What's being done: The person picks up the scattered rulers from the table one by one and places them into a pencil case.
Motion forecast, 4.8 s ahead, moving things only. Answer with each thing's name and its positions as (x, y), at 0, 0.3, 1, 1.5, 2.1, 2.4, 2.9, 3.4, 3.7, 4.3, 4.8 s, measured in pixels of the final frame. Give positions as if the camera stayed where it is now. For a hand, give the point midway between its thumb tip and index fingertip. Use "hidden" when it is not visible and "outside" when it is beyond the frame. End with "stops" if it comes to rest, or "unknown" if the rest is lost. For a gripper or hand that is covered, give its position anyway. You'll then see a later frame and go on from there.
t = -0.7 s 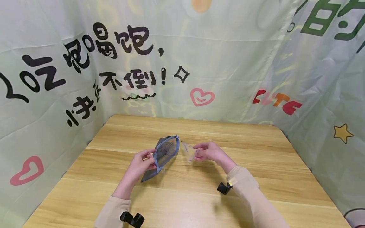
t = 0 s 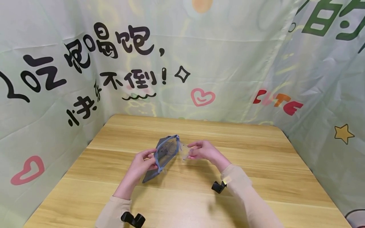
clear plastic protractor ruler: (184, 151) (182, 151) (177, 150) (173, 150) (171, 150) (169, 151) (168, 150) (168, 151) (167, 152) hidden hidden
right hand: (192, 151) (190, 150) (185, 148) (183, 148) (179, 148) (178, 148) (176, 148) (176, 149) (177, 148) (179, 148) (181, 148)

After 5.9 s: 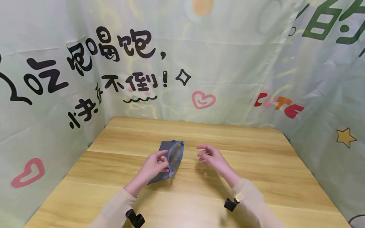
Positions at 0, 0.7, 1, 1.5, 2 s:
blue mesh pencil case: (169, 161) (170, 161) (173, 162) (176, 165) (176, 167)
left hand: (170, 158) (179, 164) (184, 166) (188, 172) (190, 173)
right hand: (201, 151) (211, 162) (215, 164) (216, 167) (217, 167)

